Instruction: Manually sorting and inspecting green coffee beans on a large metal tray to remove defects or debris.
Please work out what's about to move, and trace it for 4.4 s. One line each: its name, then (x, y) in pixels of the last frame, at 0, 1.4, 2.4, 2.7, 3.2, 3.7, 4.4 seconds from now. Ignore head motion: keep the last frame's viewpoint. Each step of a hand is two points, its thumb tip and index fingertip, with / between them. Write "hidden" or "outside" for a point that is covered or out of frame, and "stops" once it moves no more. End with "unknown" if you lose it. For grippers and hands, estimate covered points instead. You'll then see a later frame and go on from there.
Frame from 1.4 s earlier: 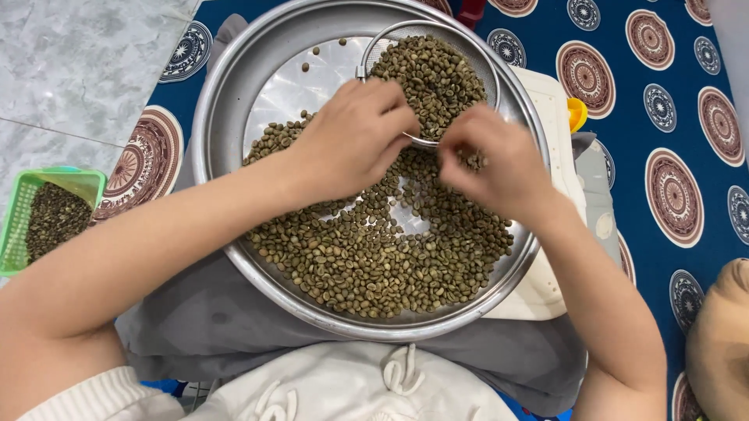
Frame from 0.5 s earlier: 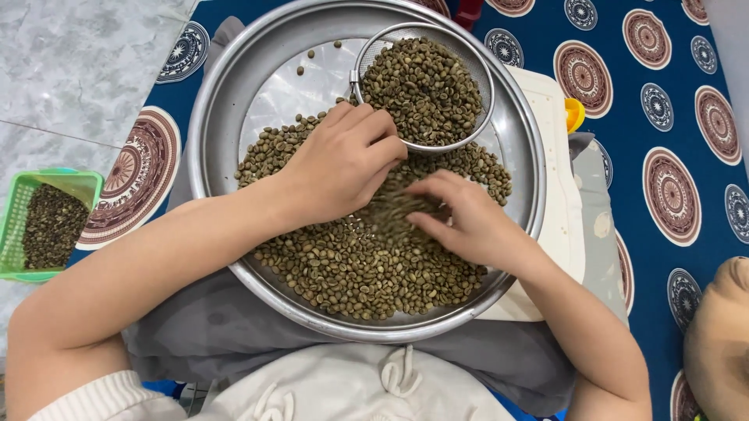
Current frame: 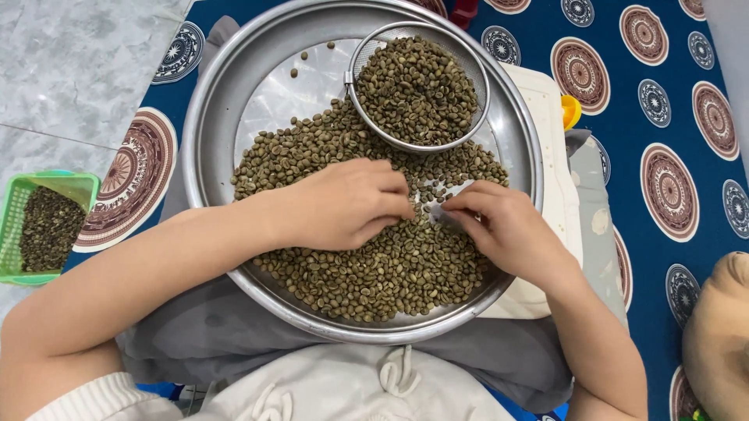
left hand: (392, 213)/(405, 217) (366, 207)/(393, 225) (362, 200)/(364, 231) (359, 185)/(381, 215) (365, 189)/(355, 217) (364, 183)/(356, 210) (349, 174)/(363, 193)
right hand: (457, 213)/(446, 208) (454, 243)/(435, 236) (440, 221)/(428, 217) (452, 206)/(440, 203) (417, 210)/(407, 210) (406, 208)/(404, 206) (411, 246)/(400, 243)

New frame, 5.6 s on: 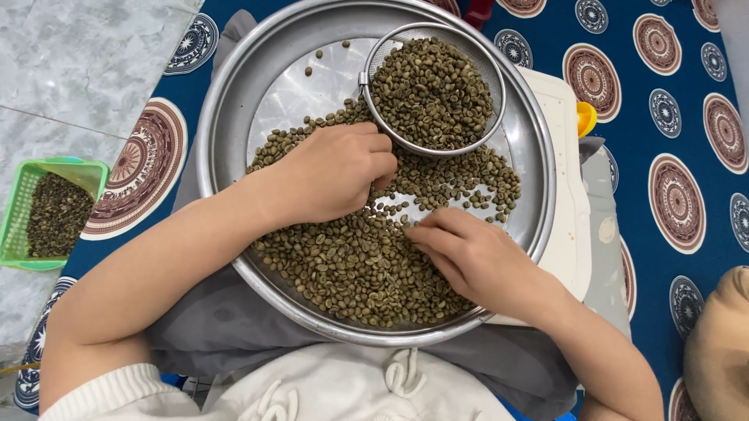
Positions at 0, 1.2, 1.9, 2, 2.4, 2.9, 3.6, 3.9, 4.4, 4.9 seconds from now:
left hand: (360, 160)/(373, 186) (356, 196)/(371, 217) (368, 193)/(389, 204) (367, 200)/(378, 213) (370, 192)/(394, 202) (361, 195)/(387, 204) (363, 207)/(373, 223) stops
right hand: (429, 247)/(415, 237) (452, 137)/(450, 128) (458, 212)/(434, 200) (451, 198)/(432, 188) (445, 245)/(420, 235) (453, 219)/(426, 206) (431, 200)/(410, 196) (411, 186)/(406, 185) (414, 155)/(418, 157) (502, 151)/(504, 125)

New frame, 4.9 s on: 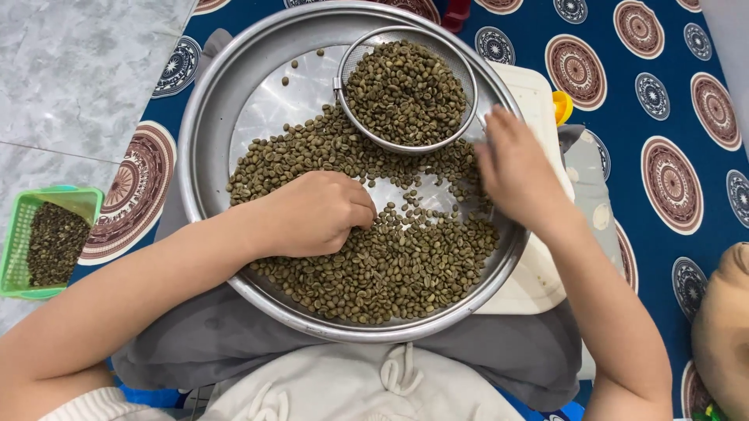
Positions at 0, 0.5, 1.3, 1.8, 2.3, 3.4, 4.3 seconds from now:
left hand: (346, 210)/(361, 226) (350, 207)/(373, 221) (359, 218)/(382, 220) (358, 214)/(379, 219) (358, 215)/(378, 220) (396, 210)/(425, 211) (398, 213)/(405, 226)
right hand: (482, 145)/(484, 119) (452, 231)/(435, 203) (451, 184)/(449, 179) (440, 186)/(433, 189) (443, 183)/(443, 186) (491, 200)/(475, 193) (508, 187)/(494, 181)

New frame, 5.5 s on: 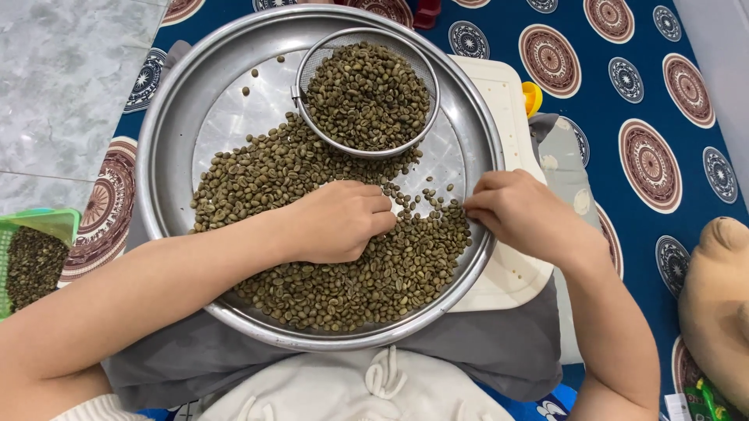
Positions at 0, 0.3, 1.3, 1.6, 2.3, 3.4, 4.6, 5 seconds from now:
left hand: (374, 216)/(381, 224) (373, 216)/(384, 224) (363, 210)/(368, 217) (361, 213)/(368, 225) (361, 205)/(375, 212) (370, 205)/(378, 211) stops
right hand: (476, 211)/(470, 210) (469, 209)/(472, 211) (444, 180)/(453, 174) (416, 201)/(395, 191) (409, 182)/(413, 181) (432, 204)/(419, 200) (439, 119)/(436, 114) (437, 179)/(432, 174)

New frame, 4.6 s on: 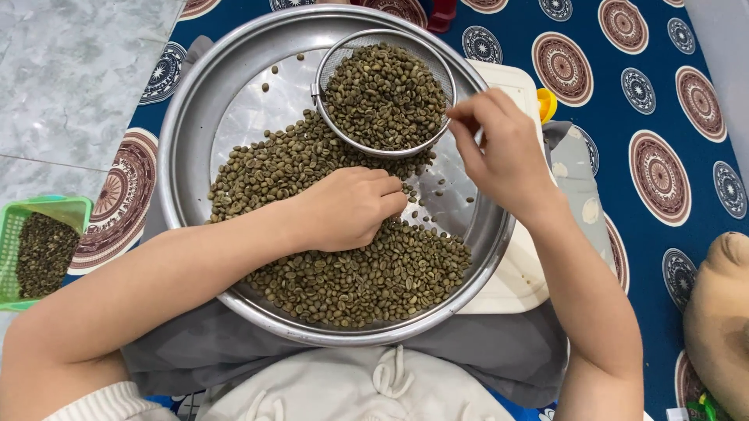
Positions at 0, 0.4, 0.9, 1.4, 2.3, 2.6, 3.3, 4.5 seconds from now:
left hand: (383, 202)/(393, 208) (385, 203)/(394, 210) (375, 200)/(394, 201) (369, 202)/(387, 199) (367, 197)/(385, 193) (366, 198)/(386, 195) (373, 201)/(385, 205) (359, 172)/(374, 182)
right hand: (455, 121)/(453, 116) (448, 181)/(443, 176) (436, 132)/(429, 121) (420, 190)/(414, 185) (418, 137)/(423, 136) (441, 171)/(432, 166) (468, 208)/(465, 200) (423, 211)/(407, 201)

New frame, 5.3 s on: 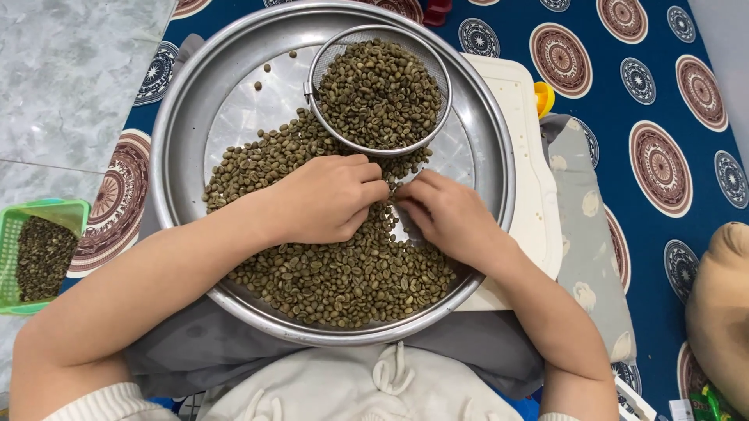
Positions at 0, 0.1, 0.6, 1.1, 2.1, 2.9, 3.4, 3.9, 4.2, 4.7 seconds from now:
left hand: (361, 196)/(377, 196) (362, 195)/(377, 194) (364, 190)/(375, 189) (365, 188)/(375, 187) (366, 188)/(374, 188) (344, 185)/(356, 196) (343, 181)/(365, 191) (348, 185)/(363, 195) stops
right hand: (409, 204)/(403, 198) (417, 191)/(413, 186) (454, 172)/(451, 164) (447, 191)/(443, 187) (424, 124)/(416, 119) (438, 204)/(427, 200) (410, 227)/(390, 221) (380, 219)/(372, 218) (387, 212)/(386, 210) (386, 239)/(382, 234)

